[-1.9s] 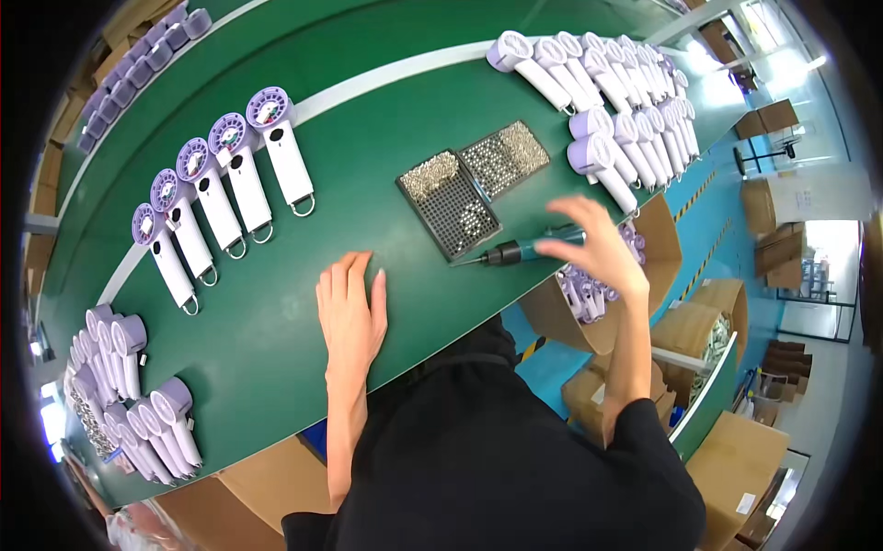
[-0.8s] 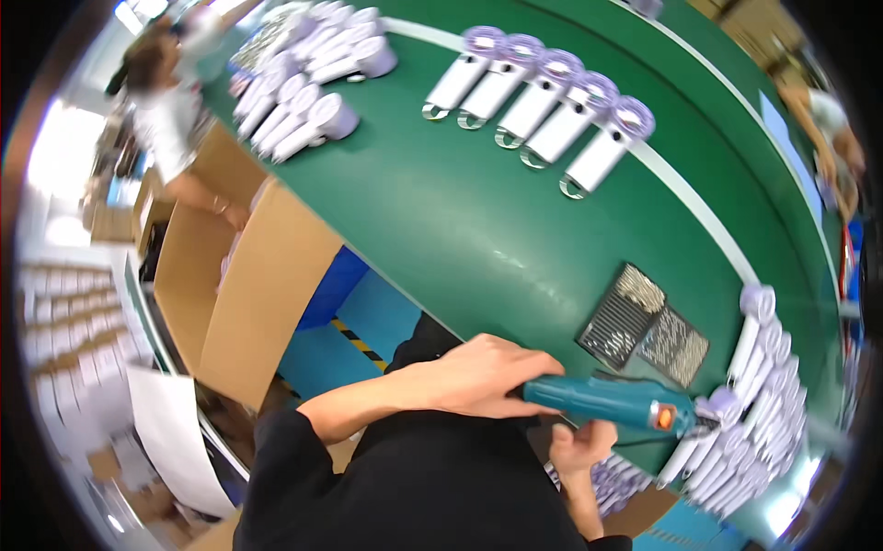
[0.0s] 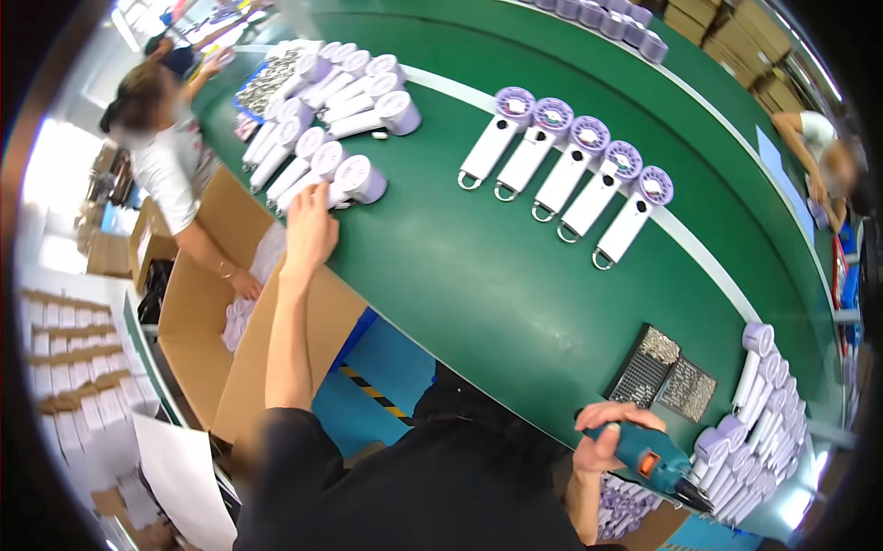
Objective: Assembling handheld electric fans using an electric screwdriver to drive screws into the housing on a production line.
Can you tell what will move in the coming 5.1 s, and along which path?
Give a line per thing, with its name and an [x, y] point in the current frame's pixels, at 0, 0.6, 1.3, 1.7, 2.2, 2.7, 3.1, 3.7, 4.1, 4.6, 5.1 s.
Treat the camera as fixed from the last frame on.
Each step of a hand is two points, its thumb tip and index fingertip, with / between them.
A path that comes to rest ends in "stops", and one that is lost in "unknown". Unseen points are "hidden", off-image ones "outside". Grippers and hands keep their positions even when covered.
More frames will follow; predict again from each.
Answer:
teal electric screwdriver: [646, 456] [674, 477] [715, 454] [714, 446] [686, 473] [664, 462] [653, 464] [712, 467] [710, 452] [711, 478] [719, 441]
white and lilac handheld fan: [344, 186] [426, 254] [584, 319] [587, 316] [592, 318] [592, 320] [592, 321] [593, 323] [582, 362] [588, 367] [587, 368]
left hand: [325, 218]/[324, 183] [428, 292]/[426, 262] [593, 352]/[589, 321] [596, 350]/[593, 316] [603, 353]/[597, 313] unknown
right hand: [608, 429]/[637, 408] [665, 441]/[687, 419] [723, 409]/[735, 401] [709, 400]/[723, 394] [708, 460]/[721, 420] [668, 440]/[682, 400] [648, 434]/[664, 404] [723, 426]/[739, 417] [713, 406]/[726, 404] [735, 447]/[750, 420] [727, 398]/[738, 365]

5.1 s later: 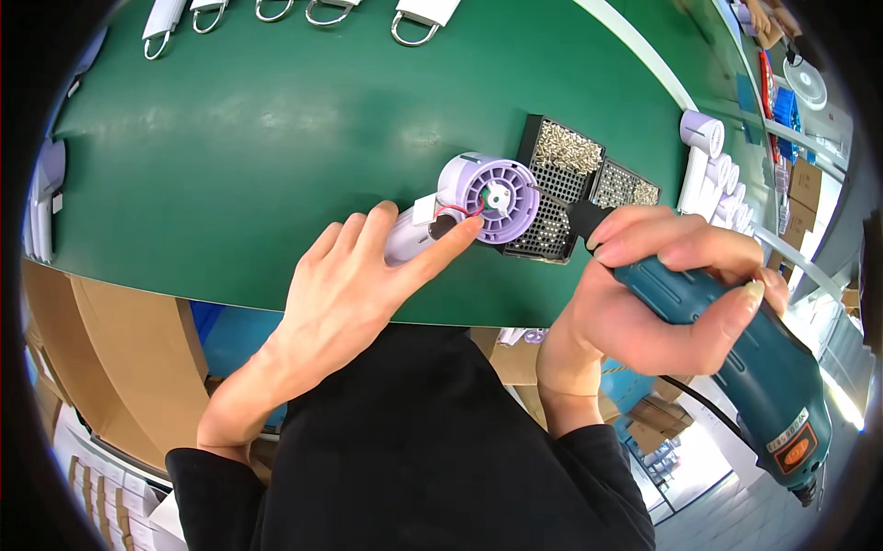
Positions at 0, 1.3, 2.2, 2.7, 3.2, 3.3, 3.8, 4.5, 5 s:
teal electric screwdriver: [713, 333] [689, 349] [667, 366] [681, 378] [644, 371] [646, 376] [659, 387] [651, 362] [677, 370]
right hand: [759, 318]/[785, 258] [720, 334]/[734, 300] [696, 367]/[708, 320] [712, 396]/[748, 327] [635, 341]/[654, 294] [631, 344]/[655, 290] [675, 374]/[704, 334] [663, 331]/[683, 310] [740, 406]/[765, 335]

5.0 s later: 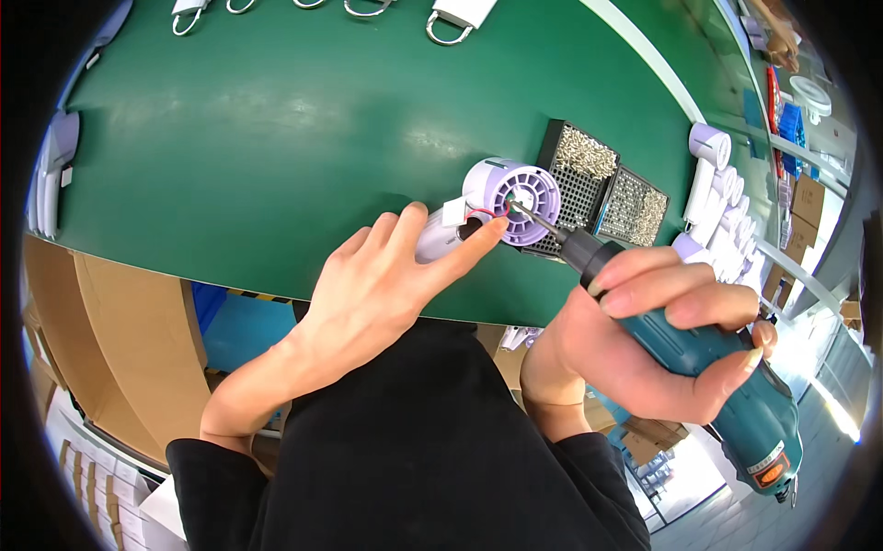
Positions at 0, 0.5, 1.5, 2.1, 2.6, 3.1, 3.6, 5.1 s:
teal electric screwdriver: [694, 355] [688, 316] [722, 434] [699, 387] [711, 326] [717, 345] [700, 315] [643, 380]
white and lilac handheld fan: [476, 223] [476, 222] [536, 102] outside [543, 43] stops
white and lilac handheld fan: [58, 161] [58, 161] [58, 161] [58, 161] [63, 158] [71, 196] [335, 163] [466, 150]
left hand: [417, 258]/[494, 221] [418, 264]/[483, 225] [489, 166]/[556, 95] [544, 40]/outside unknown
right hand: [751, 390]/[773, 319] [728, 291]/[744, 226] [740, 447]/[775, 403] [722, 372]/[720, 345] [734, 318]/[734, 288] [737, 320]/[751, 294] [697, 265]/[708, 261] [649, 380]/[664, 331]

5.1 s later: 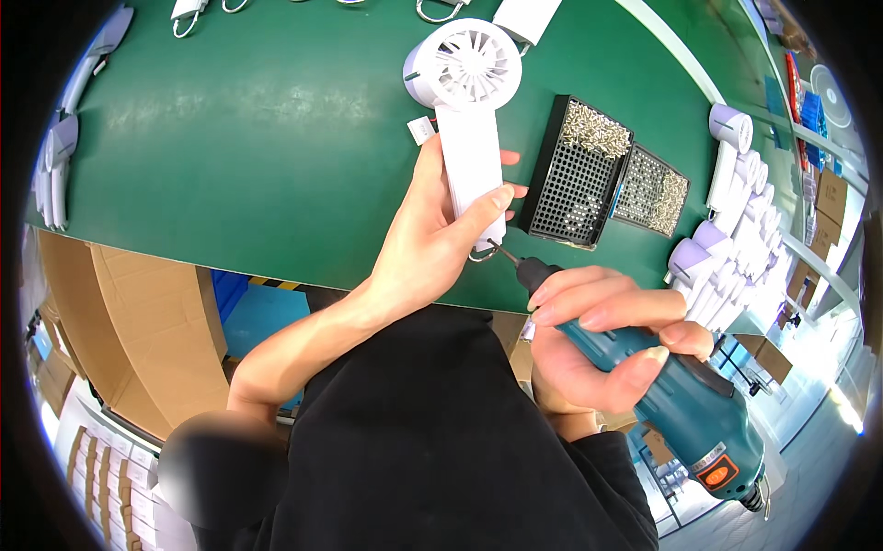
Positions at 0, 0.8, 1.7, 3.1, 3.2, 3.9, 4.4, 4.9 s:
teal electric screwdriver: [651, 377] [707, 326] [713, 378] [714, 373] [722, 381] [696, 329] [704, 401] [659, 384]
white and lilac handheld fan: [469, 131] [432, 159] [460, 214] [463, 220] [464, 218] [464, 211] [469, 213] [472, 213]
left hand: [503, 191]/[487, 136] [421, 219]/[410, 141] [396, 255]/[469, 217] [404, 260]/[467, 223] [403, 257]/[477, 221] [412, 252]/[485, 214] [412, 251]/[488, 215] [421, 256]/[485, 218]
right hand: [657, 378]/[676, 322] [712, 281]/[733, 269] [750, 391]/[777, 337] [751, 384]/[780, 318] [754, 373]/[782, 327] [698, 278]/[717, 269] [737, 419]/[773, 345] [655, 335]/[684, 282]

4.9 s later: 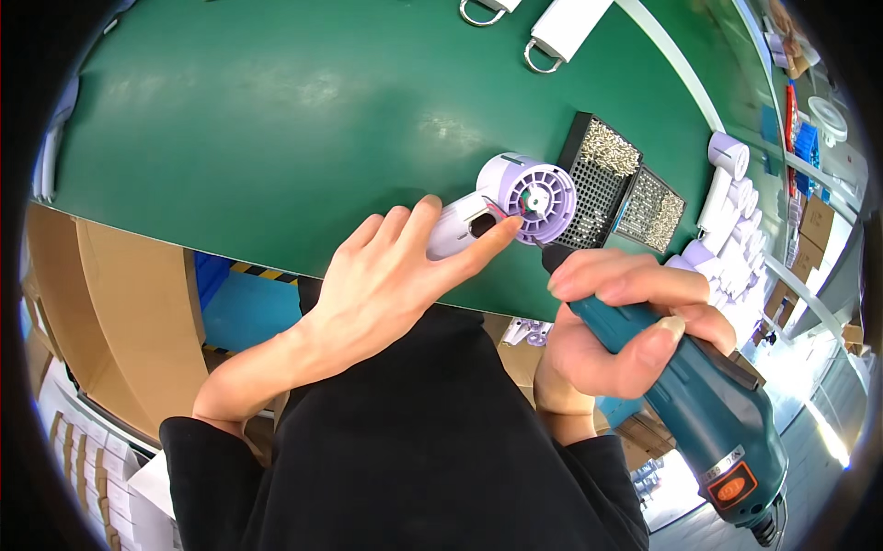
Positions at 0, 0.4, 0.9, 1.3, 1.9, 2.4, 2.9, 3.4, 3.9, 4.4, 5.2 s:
teal electric screwdriver: [676, 383] [676, 399] [694, 340] [693, 342] [696, 349] [707, 371] [697, 333] [706, 357] [699, 432] [699, 403] [715, 366]
white and lilac handheld fan: [490, 218] [483, 216] [476, 210] [479, 210] [482, 212] [487, 223] [492, 225] [490, 213] [669, 62] [622, 29] [621, 61]
left hand: [432, 256]/[501, 223] [427, 256]/[493, 222] [427, 248]/[503, 217] [430, 246]/[508, 217] [430, 248]/[512, 218] [427, 259]/[510, 227] [435, 266]/[512, 229] [432, 262]/[513, 225] [634, 102]/[696, 60] [629, 73]/[633, 13] unknown
right hand: [676, 341]/[698, 297] [679, 414]/[724, 344] [704, 300]/[714, 291] [698, 302]/[710, 295] [713, 320]/[720, 305] [750, 402]/[782, 337] [688, 262]/[706, 230] [652, 256]/[693, 245] [719, 428]/[736, 402] [723, 391]/[723, 371] [725, 350]/[742, 315]

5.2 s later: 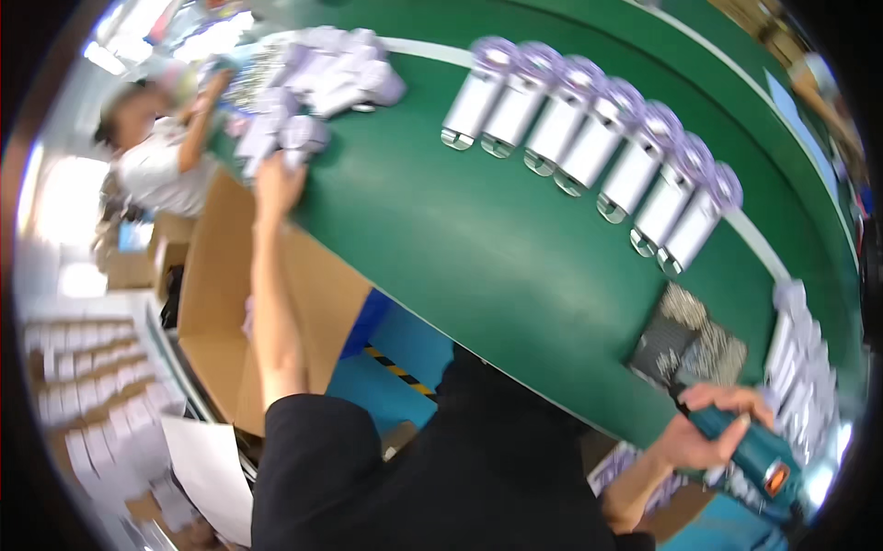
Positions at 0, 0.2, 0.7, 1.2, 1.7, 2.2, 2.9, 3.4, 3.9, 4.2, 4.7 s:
teal electric screwdriver: [738, 441] [738, 439] [731, 417] [727, 411] [728, 418] [686, 431] [672, 428] [727, 435] [732, 407] [730, 405] [705, 412]
white and lilac handheld fan: [294, 156] [287, 164] [526, 264] [602, 291] [602, 291] [602, 291] [603, 290] [603, 296] [589, 325] [586, 330] [586, 347]
left hand: [303, 166]/[287, 152] [303, 168]/[298, 171] [531, 282]/[532, 254] [607, 335]/[607, 288] [609, 333]/[609, 287] unknown
right hand: [744, 423]/[760, 398] [746, 407]/[766, 394] [733, 381]/[747, 379] [724, 375]/[738, 378] [736, 393]/[748, 386] [688, 442]/[713, 410] [665, 430]/[683, 402] [741, 417]/[757, 402] [733, 369]/[745, 369] [736, 374]/[748, 371] [728, 423]/[749, 373]

